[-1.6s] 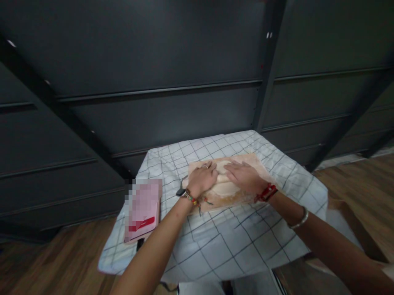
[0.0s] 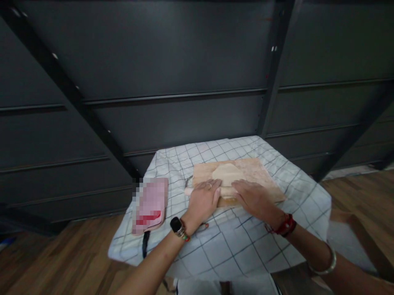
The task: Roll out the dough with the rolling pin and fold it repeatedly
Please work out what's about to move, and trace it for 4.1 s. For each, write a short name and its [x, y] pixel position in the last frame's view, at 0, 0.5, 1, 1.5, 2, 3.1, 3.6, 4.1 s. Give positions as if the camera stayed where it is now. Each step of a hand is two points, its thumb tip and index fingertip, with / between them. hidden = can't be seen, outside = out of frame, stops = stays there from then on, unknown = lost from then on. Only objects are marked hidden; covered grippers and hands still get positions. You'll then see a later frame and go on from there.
wooden rolling pin: [221, 191] [224, 178] [224, 179] [222, 185] [226, 177] [223, 183] [225, 177] [223, 180]
left hand: [219, 188]/[221, 182] [219, 166]/[219, 163] [220, 168]/[219, 170] [220, 179]/[223, 177] [217, 164]/[219, 164] [218, 175]/[219, 168] [218, 166]/[218, 168] [218, 171]/[218, 173]
right hand: [235, 193]/[231, 186] [231, 170]/[228, 169] [232, 174]/[228, 173] [234, 185]/[232, 183] [231, 170]/[226, 167] [231, 186]/[227, 178] [229, 173]/[225, 172] [229, 183]/[226, 174]

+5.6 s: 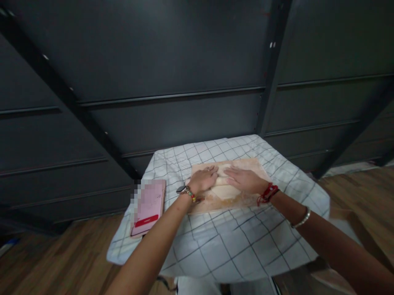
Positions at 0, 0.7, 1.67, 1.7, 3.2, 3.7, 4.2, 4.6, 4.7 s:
wooden rolling pin: [222, 181] [224, 179] [222, 185] [222, 186] [221, 183] [221, 188] [221, 195] [222, 196] [223, 188]
left hand: [216, 173]/[218, 170] [219, 168]/[217, 168] [219, 176]/[219, 173] [219, 178]/[218, 173] [217, 174]/[218, 168] [218, 185]/[218, 175] [217, 201]/[218, 187] [214, 189]/[212, 175] [213, 179]/[209, 165]
right hand: [227, 181]/[223, 174] [230, 171]/[227, 165] [229, 184]/[225, 179] [229, 186]/[226, 180] [233, 178]/[229, 171] [234, 190]/[232, 180] [239, 208]/[234, 194] [244, 200]/[232, 192] [245, 191]/[232, 184]

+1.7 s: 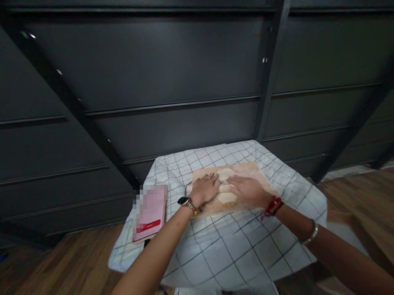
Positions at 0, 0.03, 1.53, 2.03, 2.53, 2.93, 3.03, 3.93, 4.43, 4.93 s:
wooden rolling pin: [223, 188] [223, 190] [222, 187] [223, 192] [223, 199] [223, 200] [225, 191] [223, 183] [221, 189] [219, 193]
left hand: [220, 180]/[219, 177] [220, 182]/[219, 177] [218, 179]/[218, 173] [219, 188]/[219, 179] [219, 204]/[220, 190] [215, 193]/[214, 179] [214, 183]/[210, 169] [215, 174]/[213, 164] [211, 177]/[211, 166] [210, 177]/[210, 167]
right hand: [230, 188]/[226, 183] [230, 189]/[227, 184] [233, 181]/[230, 175] [235, 193]/[233, 184] [240, 210]/[235, 197] [245, 202]/[233, 195] [245, 194]/[233, 187] [232, 190]/[234, 190] [230, 201]/[230, 190] [230, 212]/[224, 199]

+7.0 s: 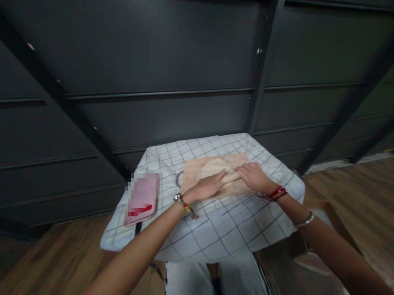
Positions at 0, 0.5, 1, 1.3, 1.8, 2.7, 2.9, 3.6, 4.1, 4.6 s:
wooden rolling pin: [230, 178] [216, 167] [210, 168] [213, 170] [220, 173] [222, 179] [224, 181] [223, 191] [218, 174] [217, 178]
left hand: [223, 182]/[226, 172] [208, 165]/[207, 159] [203, 163]/[201, 158] [206, 166]/[207, 161] [211, 174]/[212, 167] [216, 192]/[216, 175] [217, 195]/[217, 177] [221, 214]/[223, 193] [202, 164]/[199, 155] [209, 164]/[210, 154]
right hand: [239, 173]/[236, 172] [223, 156]/[221, 153] [214, 157]/[212, 147] [219, 159]/[215, 155] [230, 168]/[226, 165] [240, 182]/[235, 174] [241, 185]/[236, 175] [245, 192]/[242, 184] [235, 180]/[233, 175] [221, 173]/[220, 175]

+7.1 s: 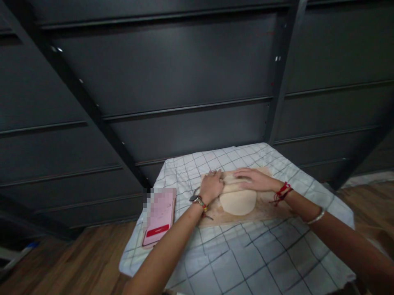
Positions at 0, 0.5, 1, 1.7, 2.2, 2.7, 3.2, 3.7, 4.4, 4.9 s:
wooden rolling pin: [233, 187] [232, 181] [231, 179] [234, 187] [233, 183] [235, 186] [236, 194] [239, 203] [239, 188] [237, 191]
left hand: [220, 180]/[222, 175] [217, 171]/[219, 161] [217, 170]/[219, 163] [223, 180]/[224, 178] [223, 175]/[224, 172] [225, 180]/[225, 177] [228, 191]/[225, 182] [232, 210]/[231, 193] [224, 175]/[221, 167] [226, 186]/[225, 178]
right hand: [239, 187]/[232, 181] [233, 171]/[230, 169] [231, 170]/[230, 169] [237, 183]/[231, 179] [237, 171]/[236, 164] [238, 177]/[234, 171] [245, 190]/[240, 184] [258, 209]/[249, 197] [247, 178]/[242, 177] [250, 180]/[242, 176]

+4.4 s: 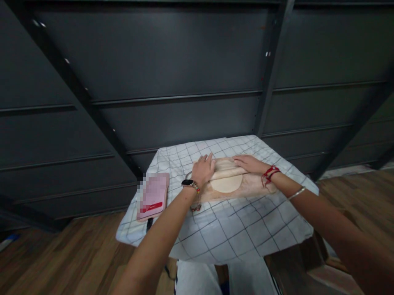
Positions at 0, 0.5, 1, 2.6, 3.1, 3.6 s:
wooden rolling pin: [227, 173] [225, 176] [229, 180] [217, 164] [216, 164] [220, 170]
left hand: [214, 161]/[212, 154] [215, 171]/[215, 165] [219, 178]/[218, 170] [203, 151]/[203, 153] [205, 153]/[205, 156] [209, 167]/[209, 166]
right hand: [234, 163]/[230, 163] [237, 166]/[231, 163] [244, 173]/[238, 167] [225, 154]/[224, 155] [222, 160]/[221, 156] [228, 166]/[227, 164]

